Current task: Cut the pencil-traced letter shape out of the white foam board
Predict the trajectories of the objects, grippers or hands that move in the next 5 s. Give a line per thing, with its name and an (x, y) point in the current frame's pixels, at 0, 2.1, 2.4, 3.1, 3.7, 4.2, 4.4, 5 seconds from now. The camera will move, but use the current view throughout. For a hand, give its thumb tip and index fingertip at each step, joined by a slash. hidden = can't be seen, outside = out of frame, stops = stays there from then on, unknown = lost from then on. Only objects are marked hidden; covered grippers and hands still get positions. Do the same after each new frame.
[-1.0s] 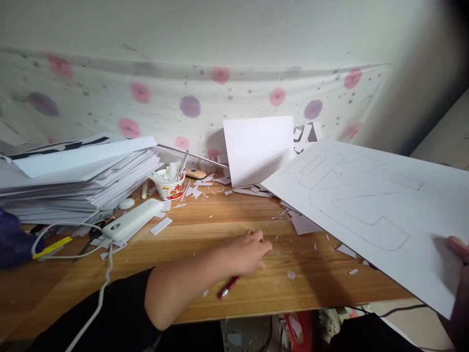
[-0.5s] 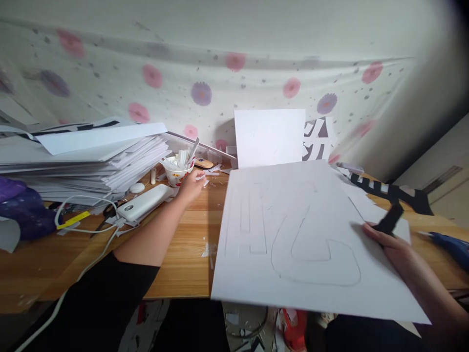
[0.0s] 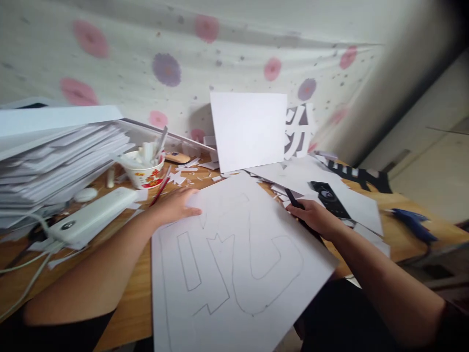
white foam board with pencil-traced character: (231, 256) (226, 256) (224, 254) (230, 248) (244, 249) stops
black utility knife: (302, 213) (302, 224) (315, 214) (342, 210) (321, 227) (247, 226) (245, 229) (245, 233)
left hand: (201, 211)/(200, 193) (192, 200)/(190, 202) (188, 196)/(183, 200) (191, 201)/(182, 205) (204, 227)/(208, 203) (200, 250)/(213, 212) (201, 251)/(213, 211) unknown
right hand: (289, 207)/(293, 211) (296, 230)/(289, 209) (310, 204)/(310, 184) (318, 207)/(326, 194) (295, 223)/(288, 210) (214, 240)/(213, 232) (214, 240)/(212, 233) (213, 244)/(209, 238)

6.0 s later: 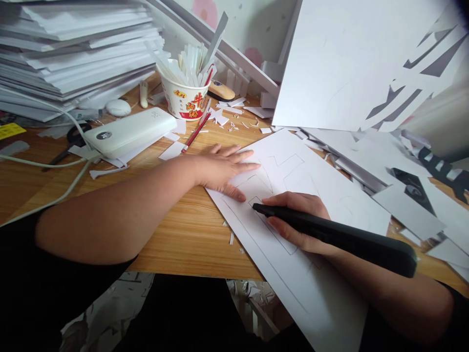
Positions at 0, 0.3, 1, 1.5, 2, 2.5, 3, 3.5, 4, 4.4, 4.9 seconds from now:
black utility knife: (332, 234) (338, 240) (361, 263) (375, 277) (386, 290) (396, 299) (405, 296) (335, 199) (329, 201) (328, 207) (331, 217)
right hand: (270, 218)/(263, 209) (274, 223)/(267, 213) (287, 235)/(278, 225) (299, 246)/(285, 236) (310, 258)/(294, 246) (316, 266)/(300, 254) (322, 262)/(309, 253) (277, 197)/(274, 187) (273, 199)/(269, 189) (271, 201)/(267, 192) (275, 207)/(272, 198)

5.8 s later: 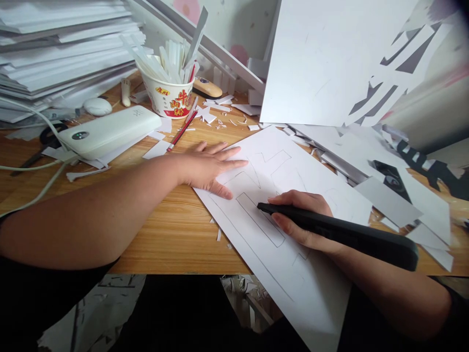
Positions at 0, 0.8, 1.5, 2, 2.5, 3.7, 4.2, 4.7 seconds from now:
black utility knife: (335, 230) (354, 247) (378, 267) (386, 274) (407, 253) (275, 158) stops
right hand: (276, 214)/(271, 208) (287, 226)/(279, 219) (302, 241)/(292, 231) (309, 246)/(296, 237) (333, 235)/(328, 223) (245, 169)/(252, 177) (244, 169)/(251, 178) (236, 178)/(250, 180)

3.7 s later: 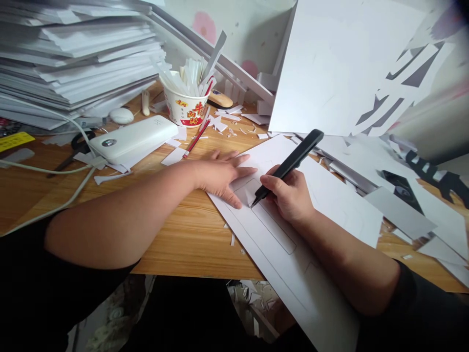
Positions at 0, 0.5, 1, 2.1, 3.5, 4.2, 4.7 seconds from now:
right hand: (259, 176)/(265, 184) (258, 176)/(264, 184) (251, 184)/(264, 186) (255, 179)/(263, 183) (257, 178)/(264, 182) (259, 177)/(266, 182) (261, 175)/(269, 179)

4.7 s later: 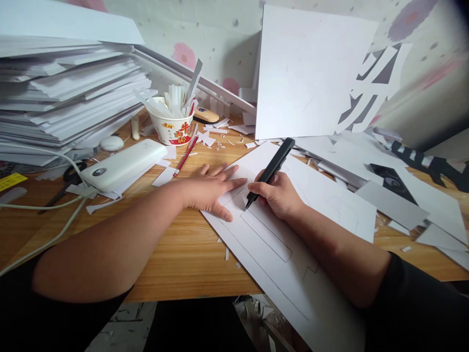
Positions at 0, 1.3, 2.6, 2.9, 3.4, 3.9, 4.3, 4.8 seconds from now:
black utility knife: (271, 171) (352, 218) (339, 217) (337, 217) (338, 215) (334, 211) (333, 208) (331, 205)
right hand: (249, 186)/(257, 189) (316, 224)/(323, 231) (298, 232)/(308, 236) (298, 232)/(307, 236) (300, 230)/(309, 235) (298, 230)/(310, 233) (298, 229)/(309, 231) (301, 227)/(310, 229)

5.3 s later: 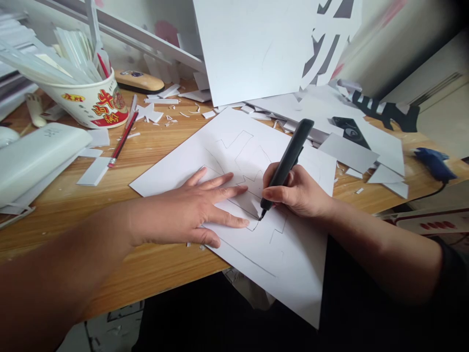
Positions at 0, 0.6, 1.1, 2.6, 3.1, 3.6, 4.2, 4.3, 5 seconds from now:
white foam board with pencil-traced character: (248, 196) (248, 196) (254, 198) (240, 205) (233, 208) stops
black utility knife: (287, 166) (321, 157) (323, 151) (218, 189) (217, 195) (220, 200) (219, 201) (218, 203) (229, 209)
left hand: (221, 242)/(248, 226) (219, 230)/(240, 211) (206, 188)/(218, 172) (176, 195)/(189, 157) (167, 204)/(190, 160) (169, 203)/(191, 161) (169, 204)/(191, 159) (170, 204)/(190, 158) (175, 203)/(190, 157)
right hand: (260, 193)/(268, 192) (300, 164)/(301, 179) (285, 161)/(293, 158) (171, 204)/(178, 192) (175, 210)/(175, 195) (175, 213)/(173, 197) (174, 214)/(173, 202) (174, 215)/(173, 202) (187, 218)/(183, 207)

